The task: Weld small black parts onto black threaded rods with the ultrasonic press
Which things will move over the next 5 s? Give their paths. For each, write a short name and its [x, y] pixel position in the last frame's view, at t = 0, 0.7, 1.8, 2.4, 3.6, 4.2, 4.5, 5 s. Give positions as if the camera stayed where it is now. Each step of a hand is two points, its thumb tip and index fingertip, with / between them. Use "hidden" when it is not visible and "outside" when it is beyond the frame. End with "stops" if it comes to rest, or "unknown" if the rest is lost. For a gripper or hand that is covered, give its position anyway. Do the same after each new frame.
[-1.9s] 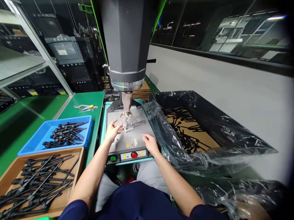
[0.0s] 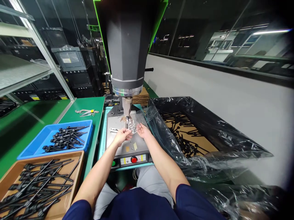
left hand: [133, 130]/[130, 132] [116, 112]/[118, 115] [115, 114]/[116, 114] [124, 118]/[122, 123] [111, 162]/[104, 157] [112, 163]/[105, 157] [112, 163]/[106, 157] [122, 135]/[121, 133]
right hand: [140, 123]/[139, 124] [142, 121]/[144, 123] [142, 118]/[143, 122] [142, 119]/[143, 123] [155, 156]/[158, 148] [156, 156]/[159, 148] [156, 156]/[159, 148] [157, 153]/[159, 148]

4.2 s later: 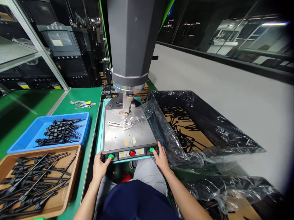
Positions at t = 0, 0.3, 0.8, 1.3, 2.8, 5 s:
black threaded rod: [127, 114] [127, 114] [127, 114] [127, 114] [120, 144] hidden
left hand: [110, 157]/[103, 150] [110, 156]/[104, 151] [122, 129]/[120, 127] [130, 120]/[127, 118] [125, 148]/[125, 144] [73, 173]/[69, 167]
right hand: [154, 149]/[158, 141] [154, 149]/[158, 141] [156, 147]/[158, 142] [130, 133]/[127, 129] [124, 135]/[123, 130] [176, 127]/[179, 115]

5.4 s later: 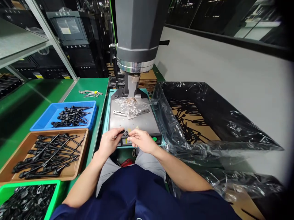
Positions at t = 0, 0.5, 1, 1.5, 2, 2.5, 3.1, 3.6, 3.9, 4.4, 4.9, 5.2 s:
clear plastic film: [131, 107] [131, 107] [131, 107] [131, 107] [131, 107] [131, 107] [132, 106] [131, 104] [130, 106] [134, 107] [137, 111] [136, 110]
black threaded rod: [128, 135] [127, 135] [125, 136] [125, 135] [126, 135] [137, 125] [137, 107] [134, 100] stops
small black cap: [125, 133] [125, 134] [124, 135] [124, 135] [124, 135] [135, 125] hidden hidden hidden [133, 100] stops
left hand: [122, 134]/[125, 129] [124, 135]/[125, 132] [123, 136]/[121, 132] [123, 137]/[121, 133] [124, 138]/[121, 136] [123, 117]/[121, 116] [129, 105]/[122, 98] [128, 101]/[121, 95] [128, 104]/[121, 97] [133, 108]/[123, 98] [138, 112]/[125, 104] [137, 112]/[124, 107]
right hand: [129, 139]/[129, 137] [129, 138]/[129, 136] [127, 140]/[127, 138] [128, 140]/[124, 140] [127, 140]/[125, 141] [135, 125]/[135, 124] [134, 109]/[134, 105] [131, 101]/[132, 98] [132, 100]/[132, 100] [142, 96]/[142, 95] [142, 107]/[143, 107] [142, 113]/[142, 113]

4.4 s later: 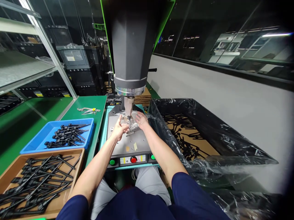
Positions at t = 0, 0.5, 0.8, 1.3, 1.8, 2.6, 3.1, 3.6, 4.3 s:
black threaded rod: [129, 119] [129, 119] [129, 119] [129, 119] [129, 119] [129, 119] [129, 119] [129, 120] [129, 143]
small black cap: [129, 117] [129, 117] [129, 117] [129, 117] hidden hidden hidden [129, 118] [134, 135]
left hand: [130, 126]/[120, 116] [135, 129]/[123, 121] [134, 129]/[122, 124] [110, 160]/[102, 152] [112, 161]/[106, 153] [113, 149]/[111, 145] [132, 128]/[128, 126] [132, 124]/[125, 118] [124, 130]/[119, 126]
right hand: [138, 113]/[138, 113] [139, 124]/[140, 123] [140, 130]/[139, 129] [155, 153]/[157, 145] [155, 157]/[158, 146] [155, 156]/[158, 146] [137, 144]/[135, 141] [131, 121]/[130, 116] [135, 136]/[133, 134]

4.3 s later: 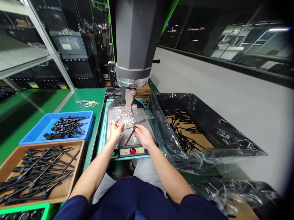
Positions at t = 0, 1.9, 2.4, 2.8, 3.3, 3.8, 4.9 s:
black threaded rod: hidden hidden hidden hidden [141, 149] [132, 150] [138, 141]
small black cap: hidden hidden hidden [113, 154] [119, 145] [119, 142] [135, 136]

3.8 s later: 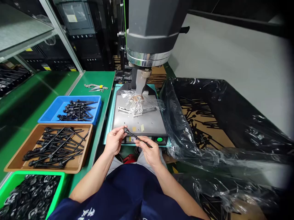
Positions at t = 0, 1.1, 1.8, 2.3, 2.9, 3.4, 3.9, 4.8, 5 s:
clear plastic film: [136, 104] [136, 104] [140, 101] [137, 99] [138, 102] [144, 108] [144, 111] [142, 108] [140, 109]
black threaded rod: [138, 139] [146, 130] [145, 102] [139, 99] stops
small black cap: [125, 130] [143, 124] hidden hidden [139, 97] stops
left hand: [124, 129]/[123, 127] [128, 119]/[126, 115] [137, 97]/[131, 92] [136, 94]/[130, 90] [138, 97]/[128, 90] [146, 111]/[132, 102] [144, 111]/[130, 104] [135, 96]/[132, 103] [135, 96]/[131, 102]
right hand: [141, 143]/[140, 140] [143, 125]/[140, 127] [141, 104]/[143, 100] [136, 98]/[139, 95] [143, 93]/[142, 93] [155, 98]/[154, 97] [148, 105]/[147, 104] [146, 108]/[145, 105] [145, 110]/[144, 108]

